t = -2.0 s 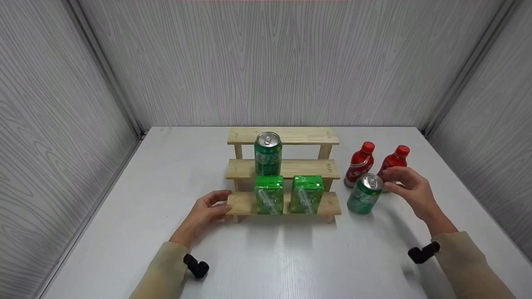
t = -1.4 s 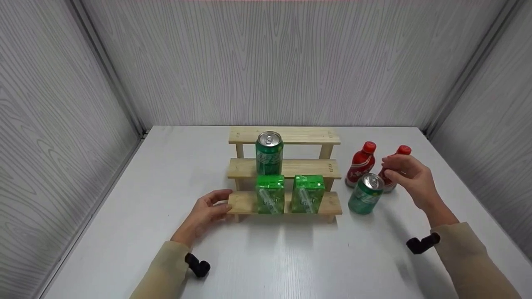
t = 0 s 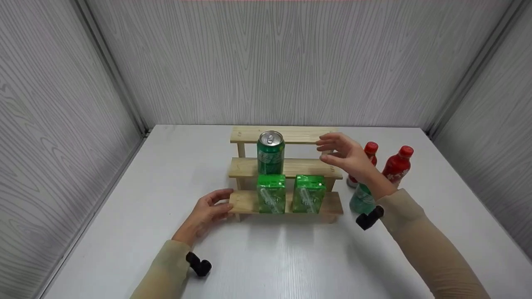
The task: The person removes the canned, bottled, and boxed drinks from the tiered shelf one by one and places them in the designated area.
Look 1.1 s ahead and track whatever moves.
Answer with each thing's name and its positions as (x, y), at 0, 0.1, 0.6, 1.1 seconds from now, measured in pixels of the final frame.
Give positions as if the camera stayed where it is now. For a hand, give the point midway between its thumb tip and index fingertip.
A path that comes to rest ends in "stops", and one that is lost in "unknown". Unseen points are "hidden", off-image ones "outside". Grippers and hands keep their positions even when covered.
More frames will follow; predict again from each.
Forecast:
right hand: (318, 144) (312, 143) (295, 137) (279, 134)

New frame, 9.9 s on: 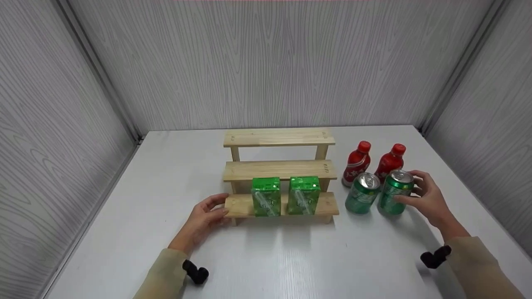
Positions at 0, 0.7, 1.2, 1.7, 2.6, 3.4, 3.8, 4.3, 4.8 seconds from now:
green drink carton: (303, 195) (303, 195) (303, 195) (303, 195) (303, 195) (303, 195) (304, 195) (307, 196) (318, 198)
right hand: (396, 178) (401, 184) (414, 175) (414, 163) (350, 170) (315, 182) (310, 185) (312, 186) (325, 187)

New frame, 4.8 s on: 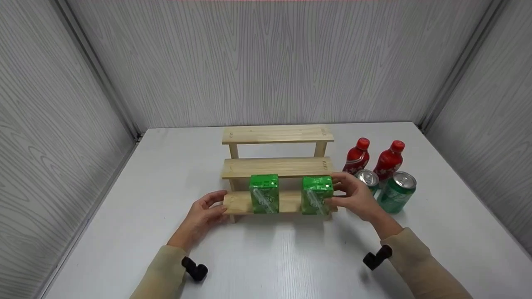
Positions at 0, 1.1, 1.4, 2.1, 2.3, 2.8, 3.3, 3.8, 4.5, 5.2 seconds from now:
green drink carton: (317, 195) (354, 202) (363, 210) (367, 222) stops
right hand: (323, 184) (364, 192) (372, 199) (377, 208) (379, 210) (381, 213) (387, 206) (392, 190) (354, 175) (313, 177)

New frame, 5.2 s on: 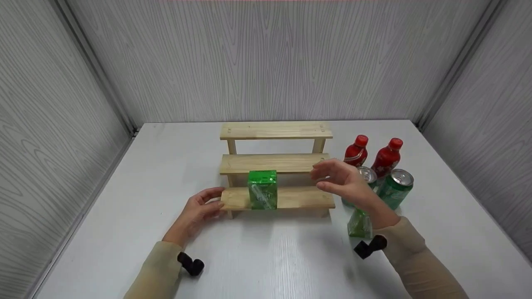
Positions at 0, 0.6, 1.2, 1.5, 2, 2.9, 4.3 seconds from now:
green drink carton: (263, 189) (263, 189) (263, 189) (263, 190) (263, 190) (271, 189) (323, 174)
right hand: (312, 173) (292, 173) (275, 177) (271, 178) (269, 179) (279, 177) (331, 160)

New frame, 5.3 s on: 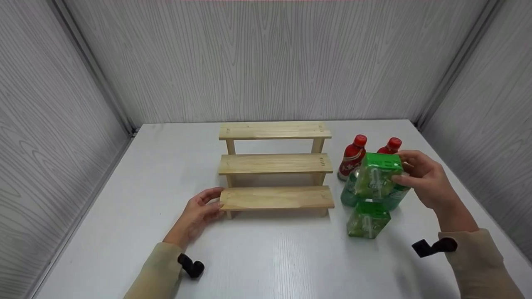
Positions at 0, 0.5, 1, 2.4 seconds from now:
green drink carton: (377, 176) (406, 181) (421, 192) (407, 220)
right hand: (389, 163) (420, 169) (434, 180) (417, 207)

